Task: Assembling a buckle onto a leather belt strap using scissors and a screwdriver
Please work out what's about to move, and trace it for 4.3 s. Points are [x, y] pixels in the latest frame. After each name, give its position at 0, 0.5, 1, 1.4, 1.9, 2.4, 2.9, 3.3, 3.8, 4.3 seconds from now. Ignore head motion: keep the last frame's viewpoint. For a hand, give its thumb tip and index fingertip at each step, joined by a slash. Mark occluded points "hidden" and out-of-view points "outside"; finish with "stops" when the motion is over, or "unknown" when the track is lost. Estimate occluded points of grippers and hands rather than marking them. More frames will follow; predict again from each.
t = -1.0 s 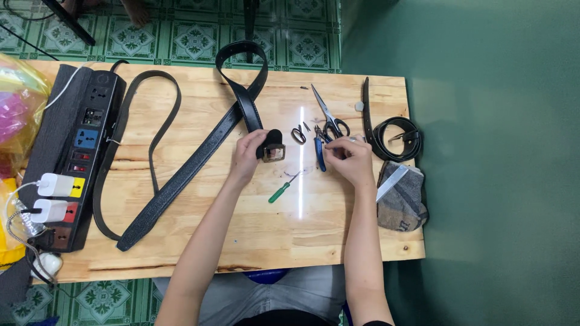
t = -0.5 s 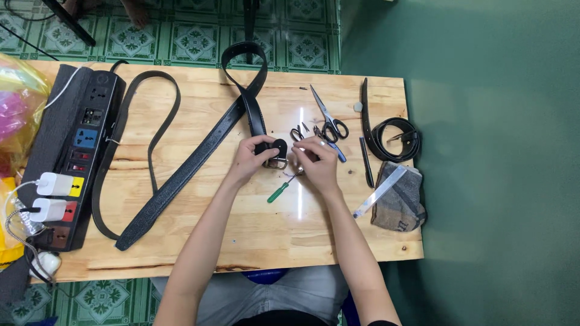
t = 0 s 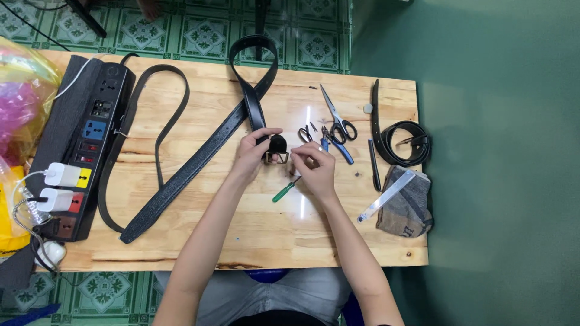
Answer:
left hand: [275, 143]/[282, 131] [278, 148]/[286, 133] [278, 137]/[286, 131] [279, 138]/[287, 132] [288, 157]/[285, 144] [291, 161]/[286, 157] [294, 162]/[294, 153] [291, 153]/[292, 151] stops

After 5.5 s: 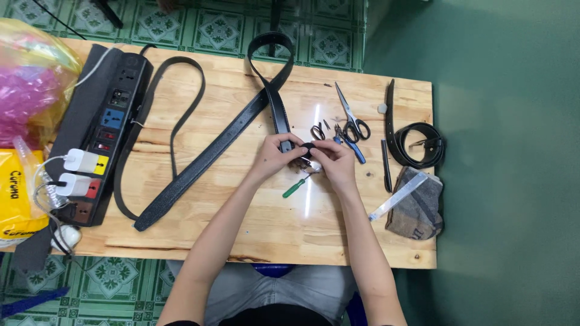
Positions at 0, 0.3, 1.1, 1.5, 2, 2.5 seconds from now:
left hand: [307, 152]/[305, 145] [305, 149]/[307, 142] [302, 146]/[296, 120] [297, 142]/[294, 113] [298, 151]/[293, 109] [302, 155]/[294, 110]

